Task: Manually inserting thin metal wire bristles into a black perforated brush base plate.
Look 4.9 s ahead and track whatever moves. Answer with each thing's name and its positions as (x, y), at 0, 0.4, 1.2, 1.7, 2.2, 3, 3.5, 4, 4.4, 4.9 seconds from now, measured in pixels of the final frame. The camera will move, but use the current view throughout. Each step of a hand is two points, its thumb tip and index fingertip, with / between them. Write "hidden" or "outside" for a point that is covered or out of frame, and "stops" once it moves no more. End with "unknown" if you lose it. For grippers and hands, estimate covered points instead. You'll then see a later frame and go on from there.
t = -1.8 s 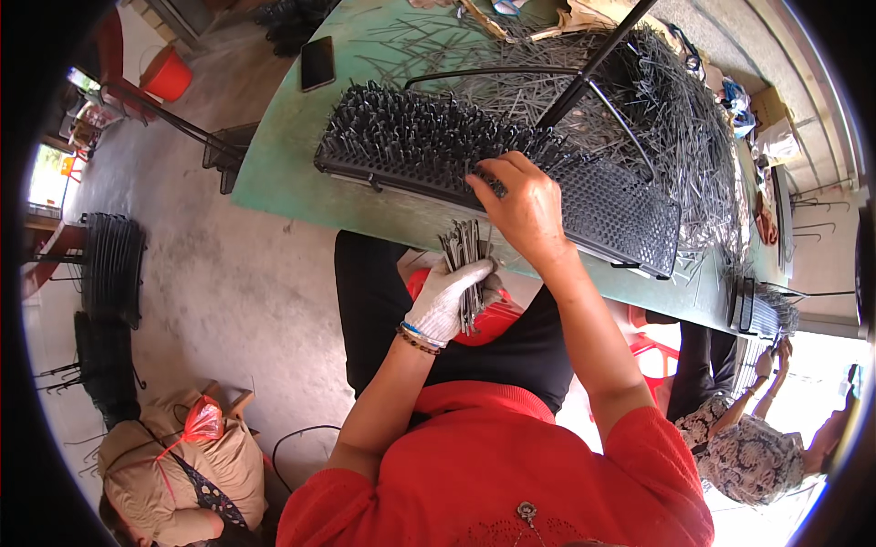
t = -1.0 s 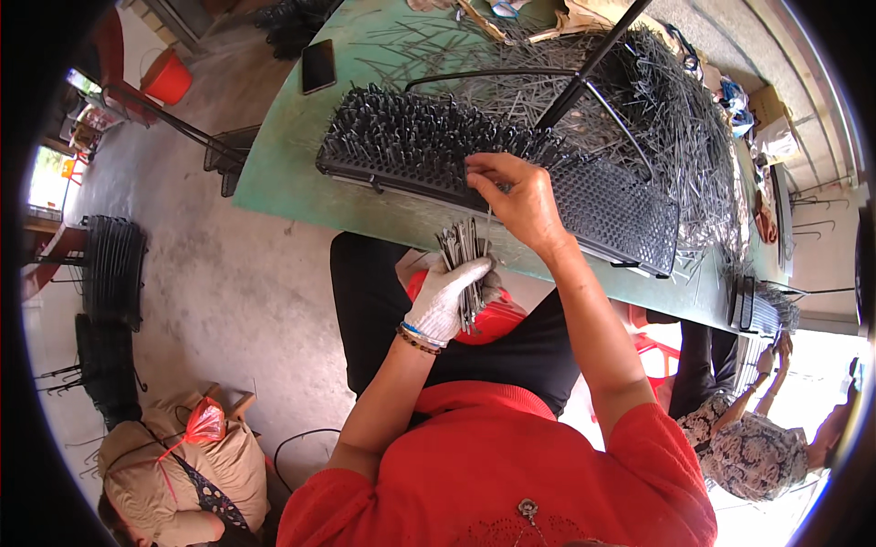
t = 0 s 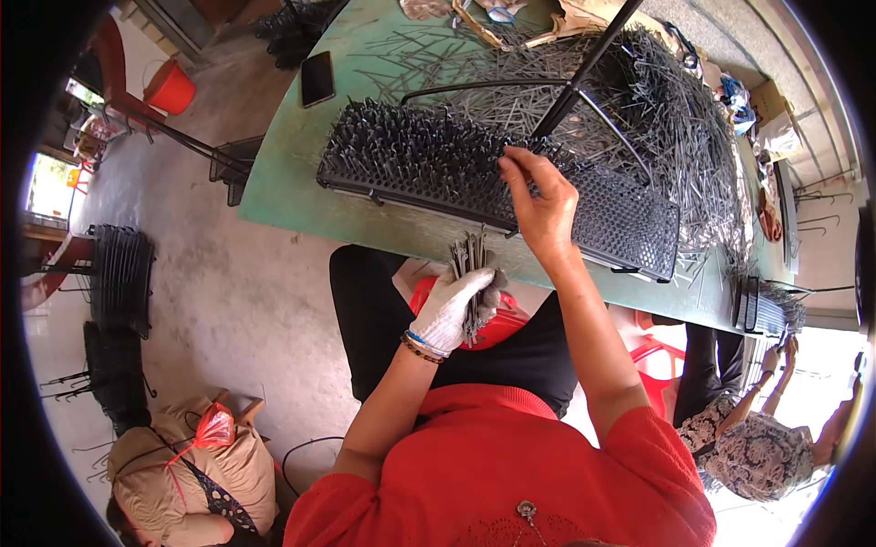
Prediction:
single thin metal wire: hidden hidden (476, 235) (473, 231) (478, 240) (477, 235) (519, 203) hidden hidden hidden
right hand: (506, 165)/(511, 149) (505, 165)/(506, 150) (485, 179)/(487, 164) (487, 218)/(491, 213) (495, 165)/(498, 155) (492, 200)/(497, 190) (529, 181)/(529, 183) (511, 171)/(516, 165) (503, 186)/(508, 181) (496, 223)/(505, 225)

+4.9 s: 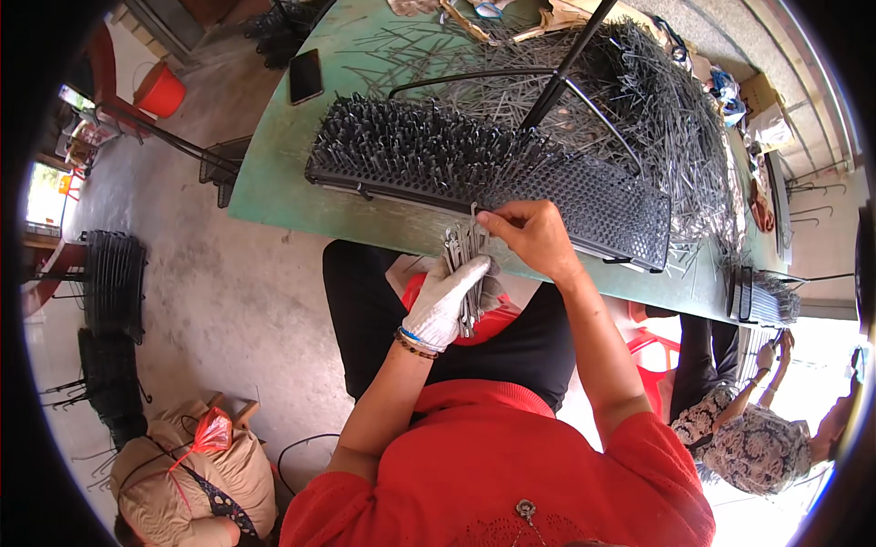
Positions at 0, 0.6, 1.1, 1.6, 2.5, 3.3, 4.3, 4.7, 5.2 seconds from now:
bundle of thin metal wires: (467, 272) (466, 275) (466, 274) (465, 276) (468, 278) (470, 277) (491, 282) stops
left hand: (481, 262)/(485, 258) (479, 263)/(484, 254) (479, 263)/(484, 255) (478, 264)/(483, 257) (483, 264)/(487, 264) (486, 267)/(494, 272) (507, 274)/(513, 275) (496, 270)/(505, 275) (506, 274)/(510, 271)
right hand: (487, 214)/(495, 216) (506, 155)/(514, 153) (491, 173)/(503, 169) (495, 172)/(507, 165) (486, 178)/(490, 170) (505, 189)/(508, 173) (550, 180)/(559, 161) (501, 165)/(504, 148) (492, 182)/(490, 167)

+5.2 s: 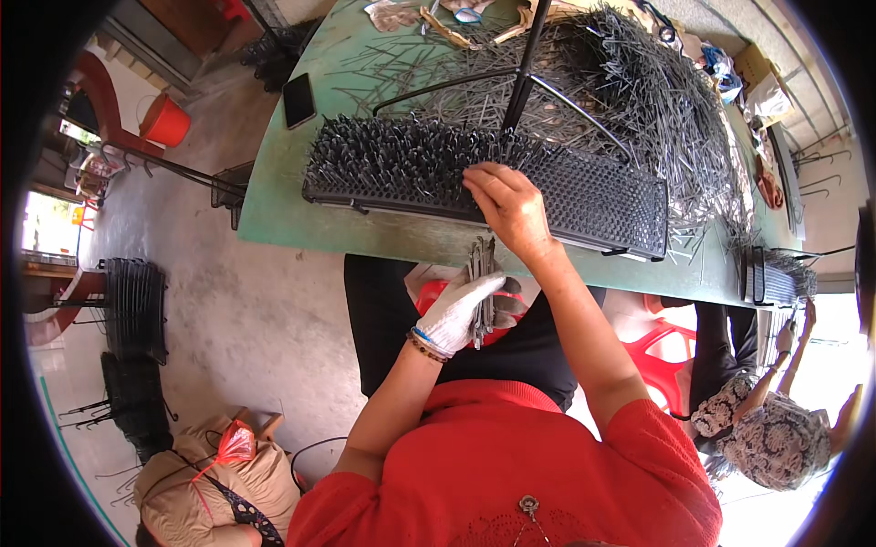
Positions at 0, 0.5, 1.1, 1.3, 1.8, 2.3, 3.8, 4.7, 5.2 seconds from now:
bundle of thin metal wires: (482, 286) (468, 246) (509, 261) (534, 272) (554, 275) (527, 258) (536, 255) (528, 250) (529, 250)
single thin metal wire: hidden hidden hidden hidden hidden hidden (556, 241) (593, 211) (564, 149)
left hand: (497, 274)/(502, 271) (496, 254)/(497, 247) (523, 264)/(529, 259) (544, 271)/(552, 270) (570, 280)/(576, 284) (540, 263)/(545, 267) (553, 257)/(555, 257) stops
right hand: (474, 186)/(471, 172) (533, 240)/(501, 230) (555, 262)/(521, 255) (573, 255)/(551, 250) (576, 247)/(568, 245) (576, 222)/(572, 220) (565, 225)/(566, 220) (610, 195)/(605, 194) (587, 142)/(592, 137)

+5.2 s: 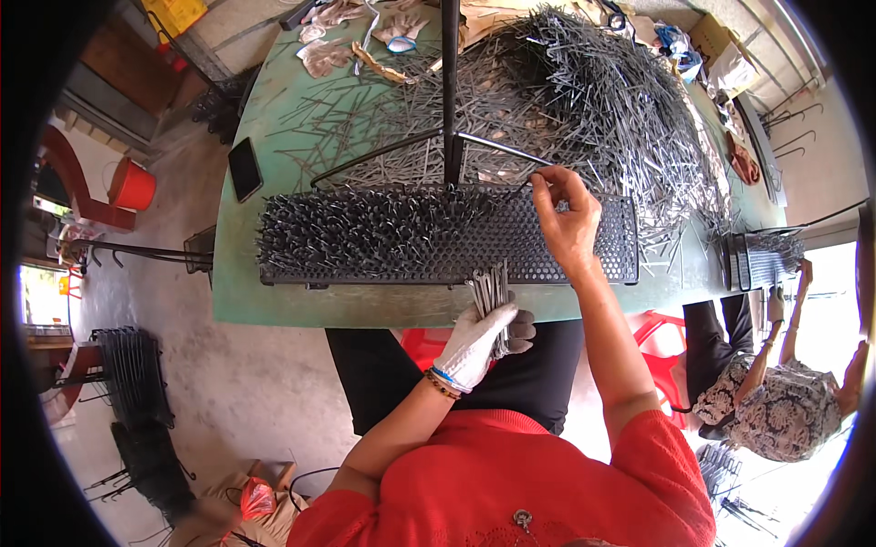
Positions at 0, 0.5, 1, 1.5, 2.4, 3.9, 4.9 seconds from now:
single thin metal wire: (505, 276) (509, 277) (508, 278) (511, 271) (517, 196) hidden hidden
single thin metal wire: hidden hidden hidden hidden hidden (518, 282) (547, 182)
right hand: (539, 180)/(544, 174) (524, 193)/(527, 184) (524, 191)/(527, 182) (531, 227)/(534, 216) (536, 185)/(541, 175) (524, 266)/(522, 256) (564, 171)/(564, 159)

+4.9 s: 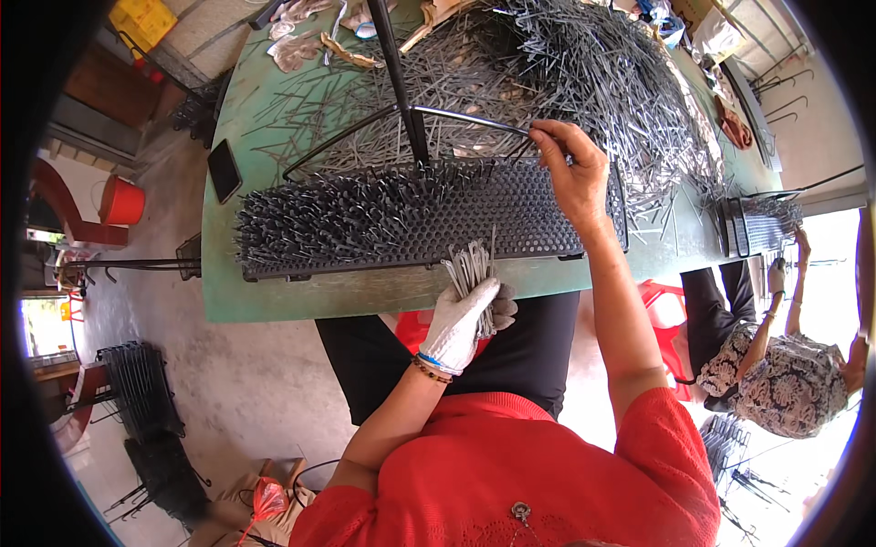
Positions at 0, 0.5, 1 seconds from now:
single thin metal wire: (519, 150) (514, 161) (501, 166)
right hand: (537, 138)/(535, 126) (535, 148)/(531, 138) (515, 162)/(513, 149)

